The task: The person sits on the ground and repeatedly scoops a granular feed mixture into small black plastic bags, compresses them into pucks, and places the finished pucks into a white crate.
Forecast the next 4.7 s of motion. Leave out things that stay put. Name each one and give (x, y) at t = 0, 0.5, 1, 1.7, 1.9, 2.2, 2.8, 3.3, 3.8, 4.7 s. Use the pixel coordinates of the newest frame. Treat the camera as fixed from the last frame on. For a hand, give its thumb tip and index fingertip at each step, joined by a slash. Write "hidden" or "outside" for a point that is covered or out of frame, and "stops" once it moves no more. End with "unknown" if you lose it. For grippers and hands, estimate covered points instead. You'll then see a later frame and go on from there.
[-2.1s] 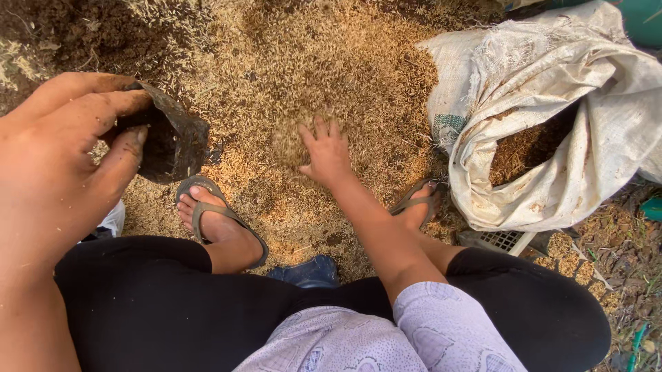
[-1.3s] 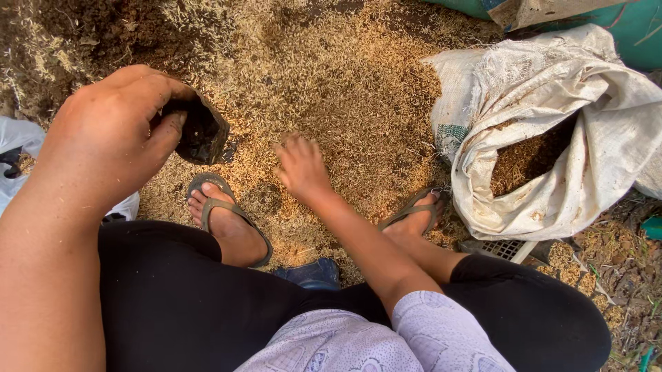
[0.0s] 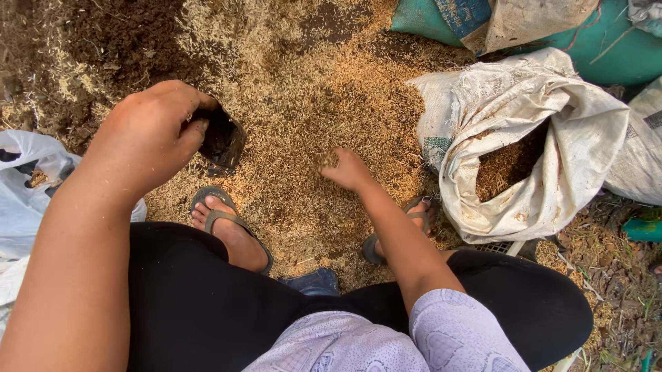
small black plastic bag: (219, 139) (216, 139) (219, 131) (214, 135) (216, 142) (209, 137) (212, 140) (254, 150) (281, 148) (307, 177)
left hand: (204, 123)/(208, 104) (200, 124)/(205, 104) (202, 120)/(209, 100) (199, 120)/(206, 102) (199, 126)/(207, 106) (193, 121)/(201, 104) (193, 127)/(206, 111) (240, 136)/(249, 121) (267, 135)/(280, 119) (297, 172)/(300, 161)
right hand: (322, 170)/(329, 157) (302, 197)/(304, 154) (313, 164)/(322, 144) (302, 186)/(309, 153) (285, 197)/(284, 166) (301, 198)/(285, 185) (345, 192)/(350, 190) (328, 206)/(340, 203) outside (391, 147)/(397, 131)

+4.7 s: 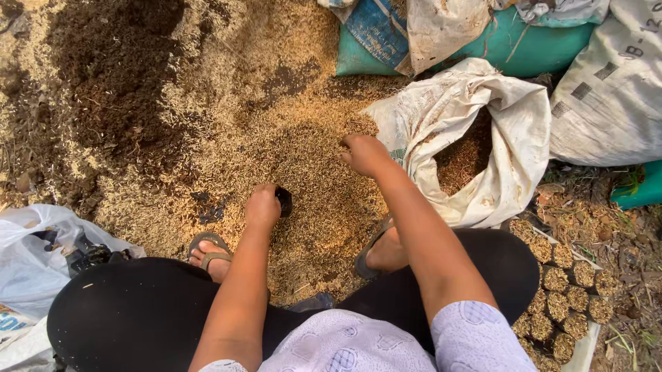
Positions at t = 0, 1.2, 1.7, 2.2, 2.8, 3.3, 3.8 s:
left hand: (271, 199)/(273, 190) (273, 208)/(276, 195) (276, 195)/(269, 197) (272, 203)/(264, 207) (274, 204)/(266, 201) (268, 210)/(277, 199) (271, 216)/(274, 208)
right hand: (339, 158)/(343, 145) (282, 192)/(293, 180) (307, 120)/(305, 138) outside (321, 185)/(322, 162) (313, 168)/(316, 172) (288, 186)/(294, 184)

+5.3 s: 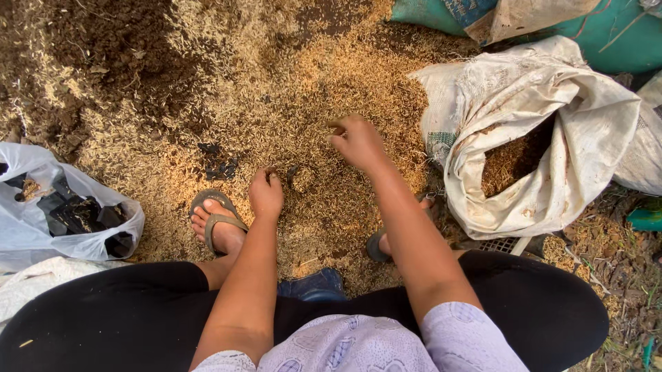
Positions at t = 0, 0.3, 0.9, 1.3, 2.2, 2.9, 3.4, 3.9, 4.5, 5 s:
small black plastic bag: (282, 179) (279, 183) (302, 176) (291, 178) (298, 186) (301, 185) (303, 181) (300, 180) (269, 163) (293, 182)
left hand: (273, 178)/(271, 174) (269, 178)/(265, 173) (289, 171)/(278, 168) (288, 179)/(272, 172) (294, 184)/(287, 177) (293, 184)/(292, 174) (296, 178)/(291, 171) (291, 179)/(291, 172) (254, 152)/(249, 149) (279, 176)/(273, 175)
right hand: (331, 141)/(332, 131) (295, 173)/(296, 174) outside outside (327, 171)/(328, 146) (316, 189)/(314, 176) (308, 188)/(313, 176) (312, 192)/(311, 178) (288, 221)/(277, 213) (343, 146)/(348, 133)

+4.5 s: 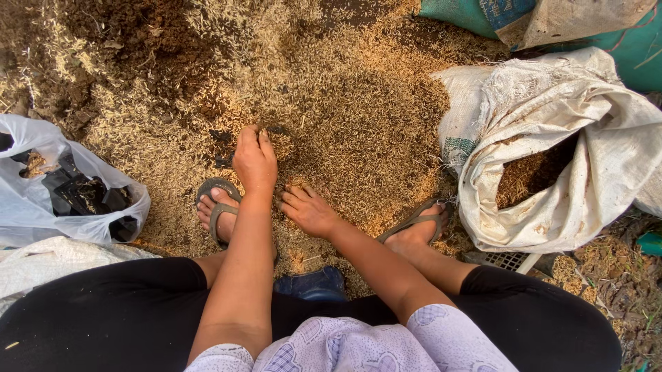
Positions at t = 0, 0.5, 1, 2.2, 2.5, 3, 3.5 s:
small black plastic bag: (277, 146) (300, 167) (310, 176) (311, 172) (308, 176) (308, 170) (309, 168)
left hand: (262, 133)/(256, 130) (286, 161)/(279, 158) (300, 170)/(300, 164) (310, 190)/(312, 183) (295, 189)/(302, 182) (301, 175)/(294, 164) (301, 174)/(295, 168)
right hand: (291, 207)/(280, 198) (356, 135)/(362, 120) (320, 185)/(322, 167) (341, 154)/(355, 146) (319, 180)/(320, 171) (313, 173)/(321, 165) (316, 175)/(318, 169)

